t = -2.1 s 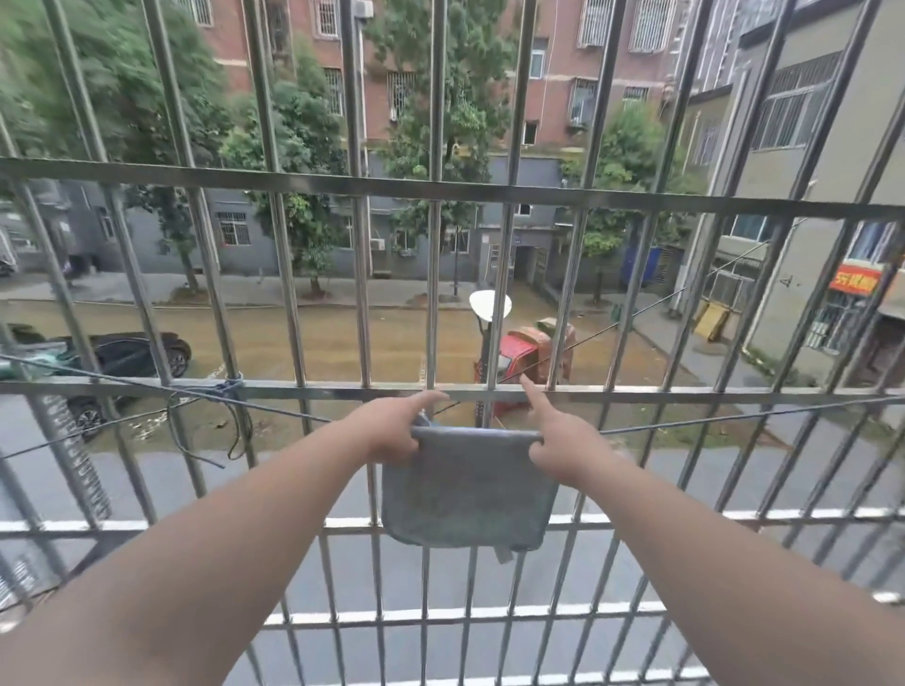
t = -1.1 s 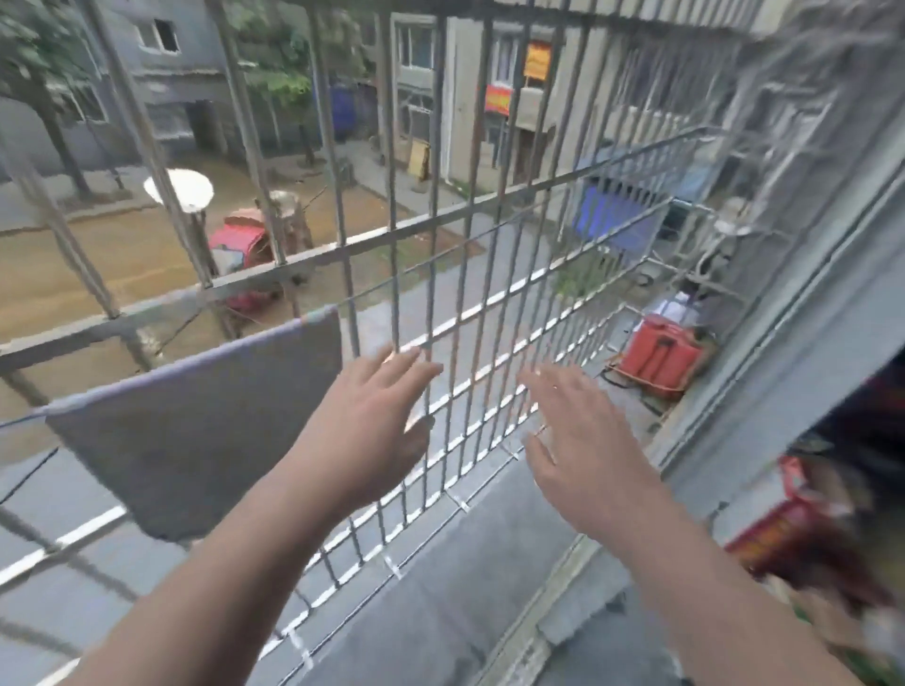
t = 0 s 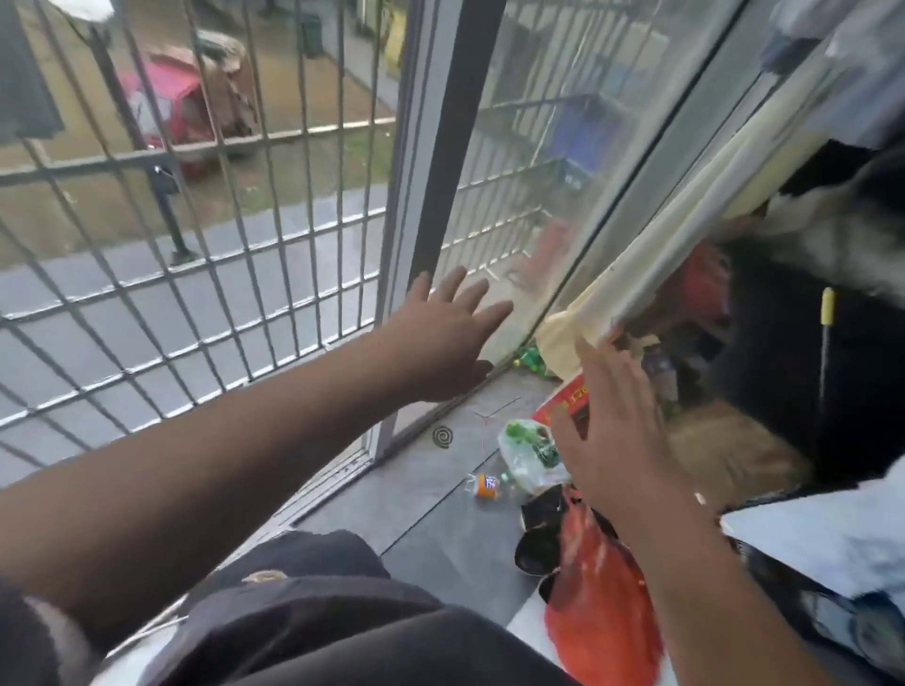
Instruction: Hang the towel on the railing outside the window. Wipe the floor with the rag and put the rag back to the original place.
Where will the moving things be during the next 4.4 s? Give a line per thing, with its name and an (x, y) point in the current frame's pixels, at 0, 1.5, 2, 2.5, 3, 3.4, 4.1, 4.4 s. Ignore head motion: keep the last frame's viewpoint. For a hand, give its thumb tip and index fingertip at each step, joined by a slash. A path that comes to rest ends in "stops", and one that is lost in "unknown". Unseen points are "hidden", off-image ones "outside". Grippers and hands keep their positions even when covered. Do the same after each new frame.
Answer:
left hand: (492, 362)/(509, 293) outside outside outside outside outside outside outside
right hand: (557, 403)/(586, 335) outside unknown

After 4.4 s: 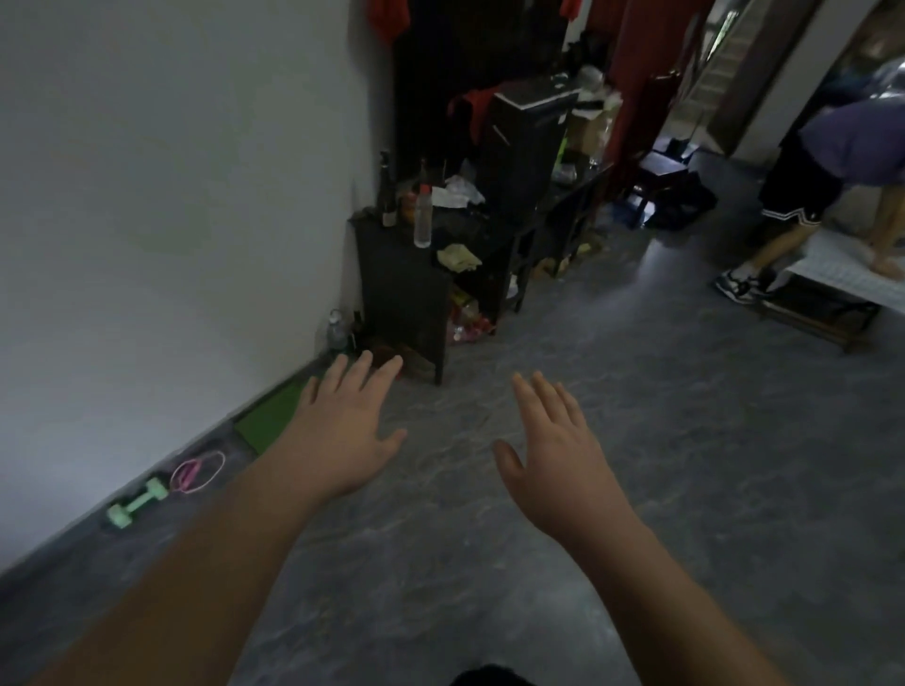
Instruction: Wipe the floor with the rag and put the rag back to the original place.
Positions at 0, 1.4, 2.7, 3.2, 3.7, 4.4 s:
olive-green rag: (458, 257) (454, 243) (433, 261) (615, 396) (719, 522) outside
left hand: (406, 419)/(394, 346) (443, 229)/(434, 227) (440, 240)/(429, 245) (670, 366)/(645, 388) (810, 511)/(795, 518) outside
right hand: (496, 435)/(521, 366) (465, 225)/(465, 224) (444, 226)/(431, 223) (626, 340)/(622, 354) (754, 469)/(747, 497) outside

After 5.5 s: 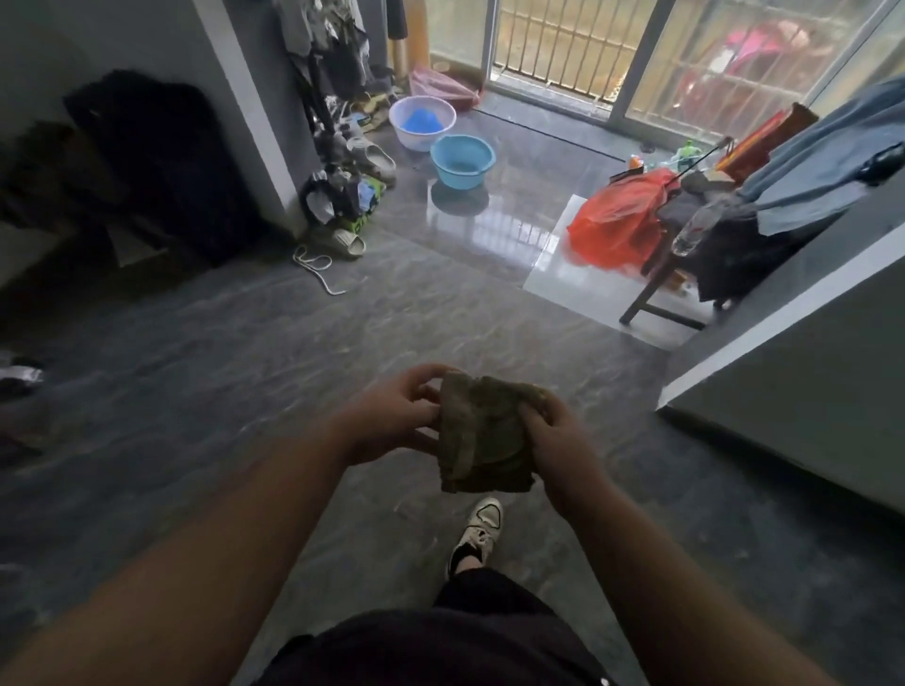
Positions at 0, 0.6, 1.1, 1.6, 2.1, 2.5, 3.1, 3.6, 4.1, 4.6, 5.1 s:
olive-green rag: (485, 433) (495, 358) (478, 397) (466, 415) (482, 420) (492, 424) (496, 422) (519, 374) (533, 344) (530, 348) (493, 383)
left hand: (445, 416)/(464, 387) (480, 342)/(485, 337) (455, 390)/(455, 388) (444, 405)/(441, 404) (465, 398)/(465, 398) (482, 427)/(491, 412) (489, 429)/(496, 416) (514, 379)/(522, 367) (529, 347)/(535, 336) (527, 351)/(532, 339) (487, 388)/(493, 375)
right hand: (518, 406)/(506, 391) (511, 350)/(507, 336) (495, 396)/(490, 393) (492, 412)/(488, 412) (511, 419)/(510, 419) (499, 433)/(507, 423) (491, 435)/(504, 423) (515, 381)/(527, 370) (530, 349)/(540, 337) (527, 352)/(538, 341) (487, 390)/(501, 378)

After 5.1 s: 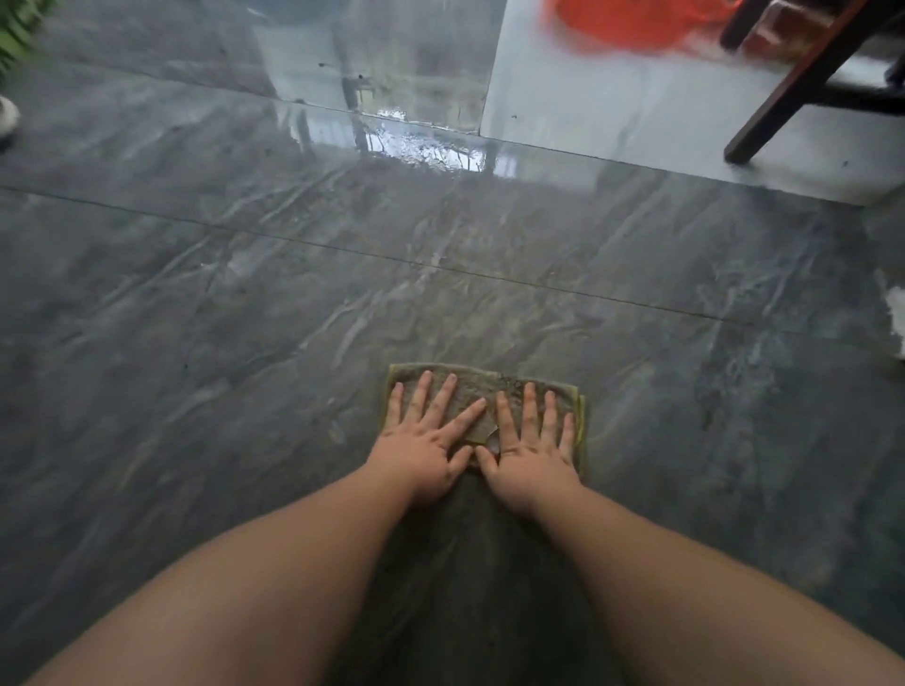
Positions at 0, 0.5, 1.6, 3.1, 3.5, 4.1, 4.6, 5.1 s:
olive-green rag: (485, 416) (398, 514) (371, 440) (404, 229) (324, 309) (190, 430) (222, 339) (265, 220)
left hand: (474, 443)/(481, 394) (377, 551)/(392, 494) (352, 463)/(355, 406) (394, 247)/(401, 207) (303, 332)/(316, 284) (157, 467)/(172, 403) (200, 361)/(206, 303) (256, 242)/(258, 194)
right hand: (475, 444)/(502, 390) (383, 566)/(422, 490) (373, 477)/(397, 418) (405, 250)/(430, 214) (327, 332)/(356, 294) (193, 473)/(231, 415) (229, 379)/(260, 336) (269, 246)/(288, 207)

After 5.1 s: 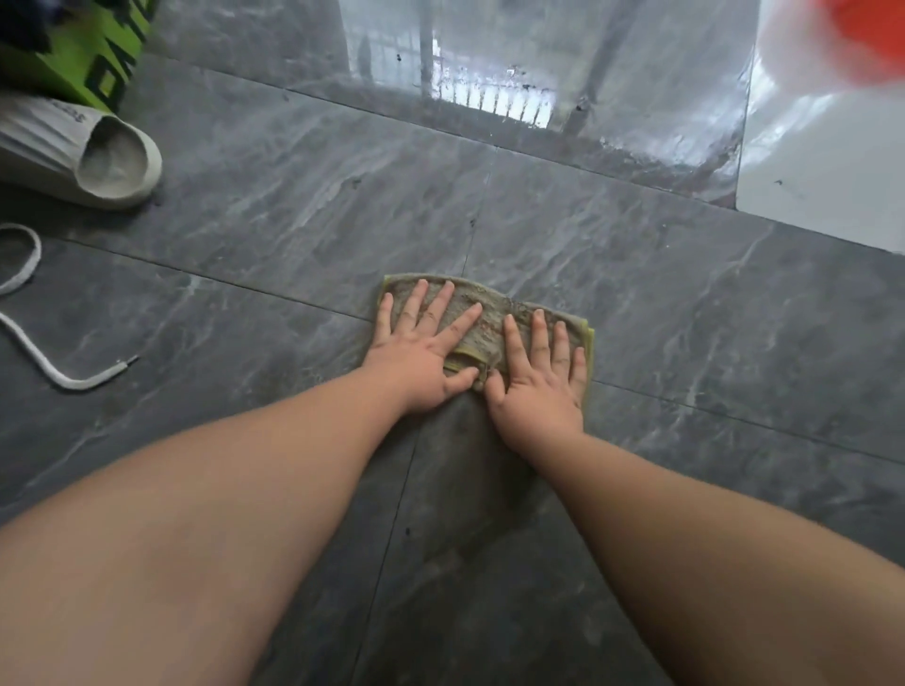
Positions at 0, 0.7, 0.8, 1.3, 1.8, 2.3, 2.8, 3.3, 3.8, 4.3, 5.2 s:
olive-green rag: (486, 334) (609, 454) (646, 484) (747, 493) (758, 383) (773, 226) (774, 218) (783, 271) (853, 454) (877, 338) (834, 301)
left hand: (478, 366)/(478, 298) (607, 510)/(596, 428) (642, 538)/(632, 454) (728, 509)/(733, 454) (746, 398)/(745, 343) (772, 235)/(776, 191) (774, 227)/(780, 183) (783, 294)/(782, 244) (867, 492)/(852, 434) (885, 357)/(888, 308) (834, 329)/(830, 276)
right hand: (492, 370)/(512, 315) (626, 487)/(639, 416) (665, 516)/(681, 448) (770, 515)/(791, 464) (779, 401)/(797, 358) (776, 244)/(807, 210) (776, 239)/(806, 206) (786, 296)/(814, 253) (884, 494)/(880, 454) (878, 361)/(904, 327) (830, 340)/(855, 302)

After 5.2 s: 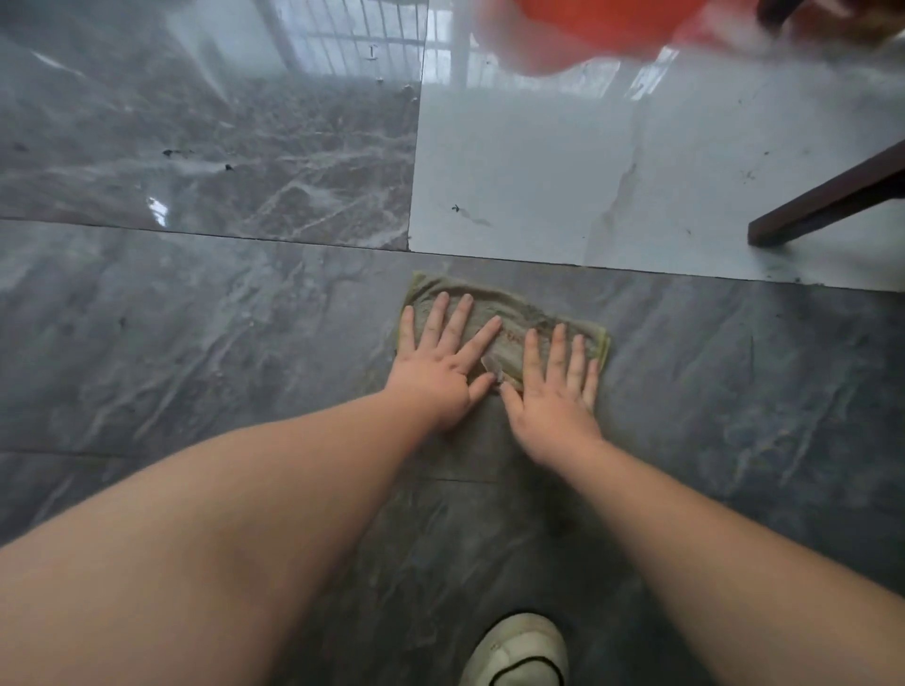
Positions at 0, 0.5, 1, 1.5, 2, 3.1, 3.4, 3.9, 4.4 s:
olive-green rag: (503, 337) (344, 460) (298, 359) (278, 195) (281, 192) (48, 393) (28, 257) (35, 236) (193, 362)
left hand: (497, 370)/(495, 312) (326, 500)/(325, 445) (284, 387)/(273, 335) (274, 221)/(268, 171) (273, 217)/(273, 168) (32, 427)/(28, 372) (16, 286)/(4, 234) (24, 254)/(14, 204) (185, 392)/(174, 335)
right hand: (501, 379)/(534, 330) (357, 516)/(372, 447) (315, 393)/(326, 341) (292, 235)/(298, 182) (288, 222)/(301, 174) (62, 431)/(79, 373) (53, 289)/(55, 234) (49, 255)/(58, 217) (210, 405)/(217, 347)

